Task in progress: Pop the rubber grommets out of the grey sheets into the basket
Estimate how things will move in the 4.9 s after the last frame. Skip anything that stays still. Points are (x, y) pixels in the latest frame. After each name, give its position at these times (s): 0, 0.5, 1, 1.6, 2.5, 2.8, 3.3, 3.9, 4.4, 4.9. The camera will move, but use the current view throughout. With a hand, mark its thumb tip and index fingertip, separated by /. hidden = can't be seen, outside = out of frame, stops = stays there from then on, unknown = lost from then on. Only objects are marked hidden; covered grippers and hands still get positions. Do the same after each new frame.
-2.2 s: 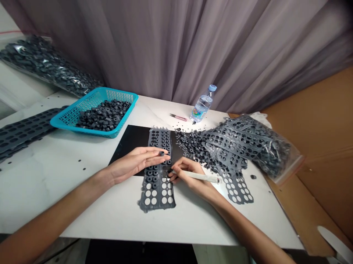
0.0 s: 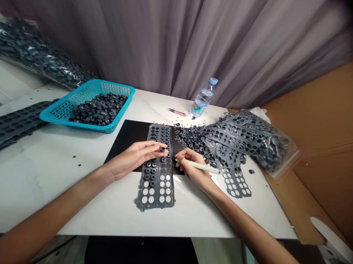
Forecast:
white pen-shaped craft knife: (199, 166) (197, 166) (194, 168) (192, 167) (192, 168) (191, 168) (191, 168) (198, 165) (196, 165) (195, 165)
black rubber grommet: hidden hidden hidden hidden hidden (166, 160) (167, 161) (158, 144) (164, 152) (165, 153)
left hand: (160, 146)/(166, 146) (163, 151)/(169, 150) (114, 114)/(116, 106) (164, 158)/(166, 158) (164, 158)/(168, 159) (163, 156)/(168, 159) (163, 161)/(168, 162) (155, 141)/(158, 142) (162, 149)/(168, 149) (162, 151)/(169, 150)
right hand: (178, 157)/(178, 159) (178, 158)/(177, 160) (175, 159)/(173, 162) (172, 160)/(171, 163) (174, 162)/(172, 164) (172, 162)/(171, 163) (172, 162)/(170, 165) (176, 154)/(175, 158) stops

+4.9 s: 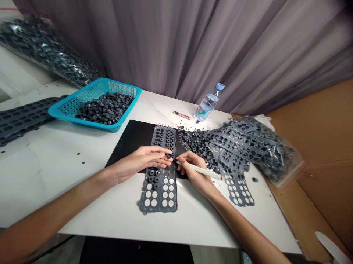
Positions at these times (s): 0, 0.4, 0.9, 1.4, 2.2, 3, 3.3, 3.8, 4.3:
left hand: (167, 154)/(173, 152) (164, 150)/(171, 148) (121, 111)/(125, 105) (167, 151)/(169, 149) (169, 140)/(170, 141) (167, 145)/(175, 146) (166, 146)/(175, 147) (119, 107)/(124, 103) (169, 155)/(171, 156)

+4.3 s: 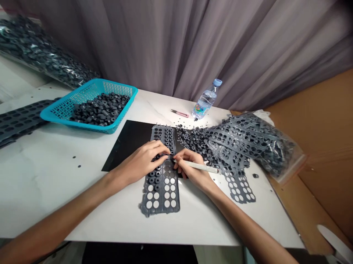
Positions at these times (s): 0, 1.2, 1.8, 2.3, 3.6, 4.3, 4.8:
black rubber grommet: hidden (171, 158) (171, 158) (170, 158) (166, 151) (168, 152) (117, 107)
left hand: (167, 155)/(170, 155) (168, 155)/(172, 157) (169, 160)/(172, 161) (168, 155)/(171, 159) (163, 149)/(168, 148) (165, 151)/(173, 150) (118, 110)/(121, 106)
right hand: (176, 159)/(176, 161) (177, 158)/(177, 160) (176, 160)/(175, 163) (177, 158)/(176, 161) (183, 151)/(182, 153) (180, 152)/(180, 157) (183, 154)/(181, 156)

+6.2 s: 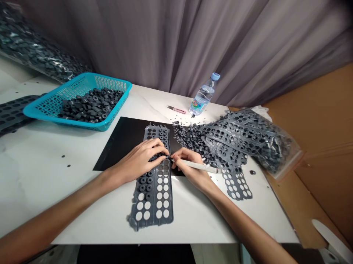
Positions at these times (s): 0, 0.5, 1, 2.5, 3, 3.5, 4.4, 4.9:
black rubber grommet: (168, 157) (169, 158) (162, 145) hidden hidden hidden hidden hidden
black rubber grommet: hidden hidden hidden (161, 157) (164, 158) (151, 136) (133, 121) hidden
left hand: (164, 156)/(170, 155) (166, 152)/(168, 155) (159, 143)/(165, 142) (161, 149)/(162, 149) (164, 157)/(165, 158) (148, 135)/(153, 135) (130, 118)/(137, 117) (130, 119)/(136, 110)
right hand: (176, 159)/(174, 161) (174, 160)/(173, 164) (179, 150)/(178, 154) (171, 159)/(168, 161) (169, 160)/(168, 164) (177, 149)/(175, 152) (175, 153)/(173, 155) (174, 152)/(174, 154)

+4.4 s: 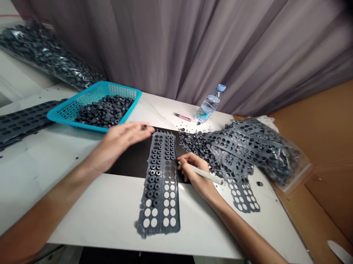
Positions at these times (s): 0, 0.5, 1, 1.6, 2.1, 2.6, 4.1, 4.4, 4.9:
black rubber grommet: hidden hidden (175, 159) (161, 136) (166, 152) (153, 132) hidden hidden hidden
black rubber grommet: hidden hidden hidden hidden hidden hidden (163, 149) (168, 155) (169, 158)
left hand: (142, 125)/(148, 124) (141, 125)/(147, 117) (173, 159)/(177, 157) (158, 133)/(162, 133) (166, 147)/(173, 149) (144, 118)/(158, 128) (168, 152)/(173, 145) (172, 158)/(177, 152) (173, 159)/(180, 154)

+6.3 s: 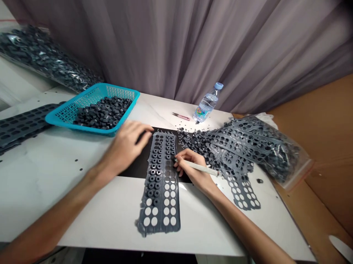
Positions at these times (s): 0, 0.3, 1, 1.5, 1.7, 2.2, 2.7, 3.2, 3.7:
white pen-shaped craft knife: (196, 166) (196, 166) (193, 168) (202, 160) (197, 162) (196, 163) (195, 164) (201, 162) (199, 163)
black rubber grommet: hidden hidden hidden hidden (170, 157) (170, 157) (172, 158) (164, 148) (169, 153)
left hand: (146, 132)/(149, 130) (167, 157)/(170, 158) (169, 153)/(168, 156) (168, 155)/(172, 156) (168, 157)/(172, 157) (169, 157)/(171, 157) (170, 159)/(173, 160) (161, 146)/(165, 144) (165, 152)/(172, 151)
right hand: (177, 158)/(177, 160) (176, 159)/(176, 160) (176, 160)/(175, 163) (181, 155)/(181, 157) (178, 156)/(177, 158) (176, 157)/(176, 160) (175, 159)/(175, 162) (181, 151)/(180, 154) (180, 152)/(180, 156)

